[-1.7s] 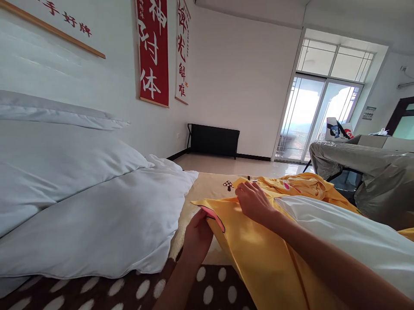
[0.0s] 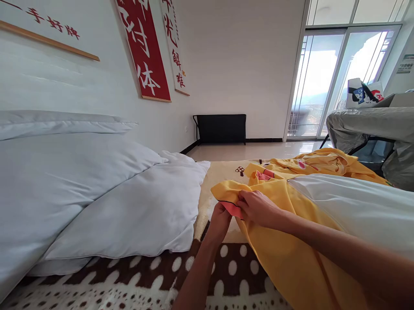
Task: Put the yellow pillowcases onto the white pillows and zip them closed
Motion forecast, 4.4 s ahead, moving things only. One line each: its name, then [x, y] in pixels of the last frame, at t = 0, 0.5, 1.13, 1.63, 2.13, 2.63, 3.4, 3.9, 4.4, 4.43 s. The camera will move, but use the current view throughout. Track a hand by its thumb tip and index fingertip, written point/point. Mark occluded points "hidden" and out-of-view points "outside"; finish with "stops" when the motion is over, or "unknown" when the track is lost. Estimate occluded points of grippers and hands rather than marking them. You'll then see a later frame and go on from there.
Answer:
yellow rabbit-print pillowcase: [291, 239] [290, 242] [290, 242] [288, 241] [286, 239] [282, 234] [278, 229] [276, 230] [277, 235] [277, 235]
left hand: [239, 205]/[240, 203] [232, 207]/[234, 200] [231, 218]/[235, 210] [242, 201]/[239, 198] [238, 214]/[236, 208] [234, 208]/[234, 199] [227, 203]/[226, 200] [230, 205]/[225, 207] [230, 204]/[228, 207] [230, 204]/[229, 206]
right hand: [238, 201]/[243, 209] [243, 210]/[247, 214] [241, 215]/[243, 220] [238, 214]/[236, 217] [246, 195]/[237, 197] [257, 192]/[259, 196] [255, 178]/[246, 178] [229, 196]/[231, 196] [231, 206]/[234, 205] [230, 207]/[234, 206]

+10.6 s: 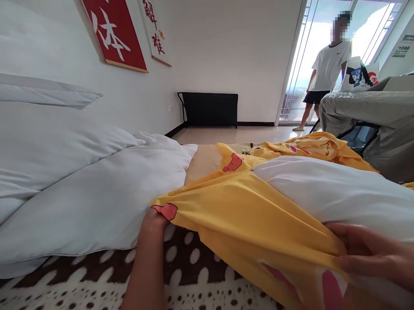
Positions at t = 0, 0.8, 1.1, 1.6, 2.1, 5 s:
yellow rabbit-print pillowcase: hidden [268, 201] [271, 208] [287, 192] [245, 215] [266, 195]
white pillow: [346, 202] [346, 202] [346, 202] outside [377, 246] [389, 196]

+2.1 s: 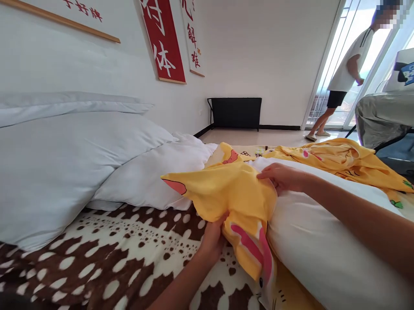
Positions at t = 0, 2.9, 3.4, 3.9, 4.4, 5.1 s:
yellow rabbit-print pillowcase: [236, 198] [246, 180] [249, 178] [254, 180] [247, 171] [244, 181]
white pillow: [330, 232] [316, 185] [326, 187] [331, 190] [325, 186] [331, 180]
right hand: [255, 180]/[260, 182] [239, 138]/[256, 147] [251, 121]/[273, 130] [249, 149]/[252, 151] [255, 133]/[266, 138] [236, 163]/[247, 165]

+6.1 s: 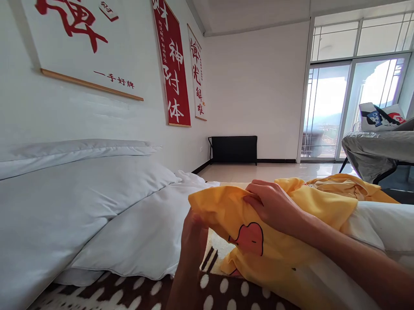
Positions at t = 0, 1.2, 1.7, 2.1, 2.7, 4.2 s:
yellow rabbit-print pillowcase: [275, 237] [276, 230] [285, 235] [284, 238] [283, 230] [279, 225]
white pillow: [369, 245] [369, 240] [383, 246] [378, 243] [373, 234] [405, 254]
left hand: [198, 213]/[212, 194] [236, 221]/[233, 209] [232, 214]/[231, 214] [241, 220]/[234, 224] [253, 221]/[251, 218] [239, 210]/[237, 209]
right hand: [249, 196]/[260, 206] [258, 184]/[262, 191] [256, 196]/[260, 207] [255, 202]/[257, 210] [260, 192]/[264, 202] [311, 181]/[286, 165]

